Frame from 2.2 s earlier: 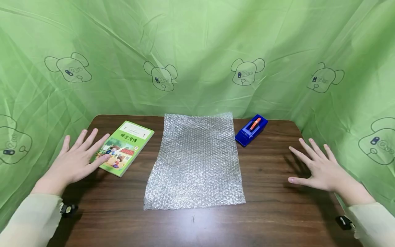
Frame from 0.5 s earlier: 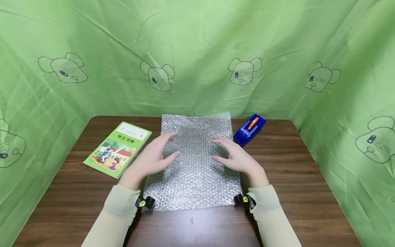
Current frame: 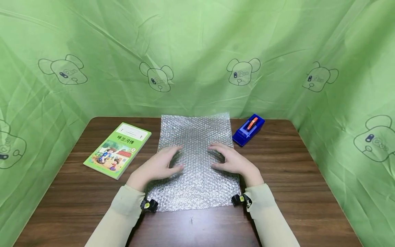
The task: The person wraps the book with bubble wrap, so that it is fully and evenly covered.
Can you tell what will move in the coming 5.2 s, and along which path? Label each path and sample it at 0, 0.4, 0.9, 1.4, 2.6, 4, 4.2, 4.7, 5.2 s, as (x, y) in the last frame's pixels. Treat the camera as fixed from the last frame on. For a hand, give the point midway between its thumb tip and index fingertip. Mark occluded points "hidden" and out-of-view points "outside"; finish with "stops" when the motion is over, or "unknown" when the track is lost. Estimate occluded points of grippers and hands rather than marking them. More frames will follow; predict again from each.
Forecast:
clear bubble wrap sheet: (194, 162) (194, 162) (194, 161) (193, 161) (190, 163) (189, 166) (187, 165) stops
left hand: (182, 158) (179, 167) (177, 168) (175, 167) (169, 163) (163, 152) (162, 152) (164, 160) (164, 159)
right hand: (209, 157) (210, 158) (211, 159) (210, 160) (205, 167) (212, 161) (211, 160) (212, 164) (216, 160)

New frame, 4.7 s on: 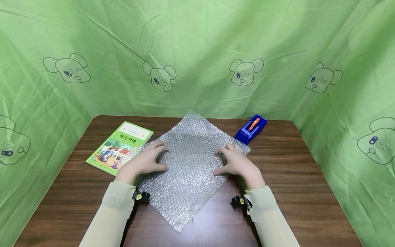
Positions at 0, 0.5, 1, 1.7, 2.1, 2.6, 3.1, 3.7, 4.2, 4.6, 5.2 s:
green illustrated book: (122, 148) (122, 148) (122, 148) (122, 148) (122, 148) (122, 148) (122, 148) (122, 148) (121, 149) (121, 149) (113, 141)
left hand: (166, 159) (166, 158) (165, 155) (165, 156) (165, 155) (162, 152) (139, 138) (106, 140) (110, 146) (108, 147) (95, 134)

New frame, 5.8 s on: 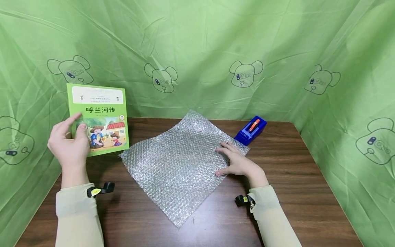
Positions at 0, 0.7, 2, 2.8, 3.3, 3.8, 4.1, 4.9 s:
green illustrated book: (99, 120) (135, 121) (186, 149) (187, 154) stops
left hand: (76, 118) (116, 120) (171, 142) (174, 149) (174, 148) (174, 153) stops

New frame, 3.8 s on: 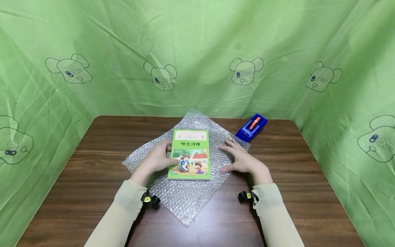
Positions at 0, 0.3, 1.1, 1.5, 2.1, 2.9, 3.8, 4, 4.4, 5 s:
clear bubble wrap sheet: (188, 163) (189, 163) (189, 162) (189, 163) (190, 158) (190, 158) (191, 148) stops
left hand: (174, 152) (174, 154) (173, 154) (173, 154) (173, 153) (170, 184) (177, 166) (180, 161) (182, 155) (181, 154)
right hand: (219, 159) (219, 159) (216, 166) (210, 175) (211, 171) (214, 183) (216, 171) (209, 164) (201, 163) (202, 164)

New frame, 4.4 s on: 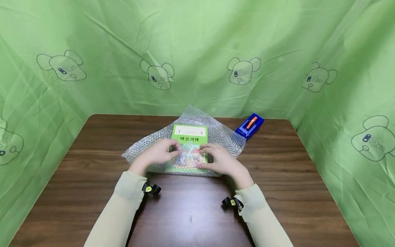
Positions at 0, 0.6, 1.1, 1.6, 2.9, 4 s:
left hand: (179, 155) (178, 154) (182, 154) (182, 155) (176, 117) (186, 120)

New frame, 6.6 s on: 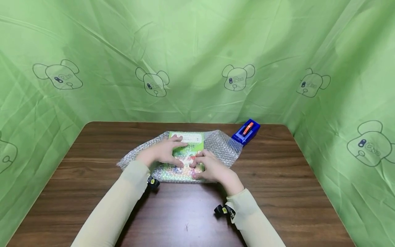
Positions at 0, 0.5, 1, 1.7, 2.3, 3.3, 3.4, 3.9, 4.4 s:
right hand: (191, 174) (191, 174) (191, 173) (199, 166) (233, 156) (233, 156) (232, 155) (224, 147) (219, 142)

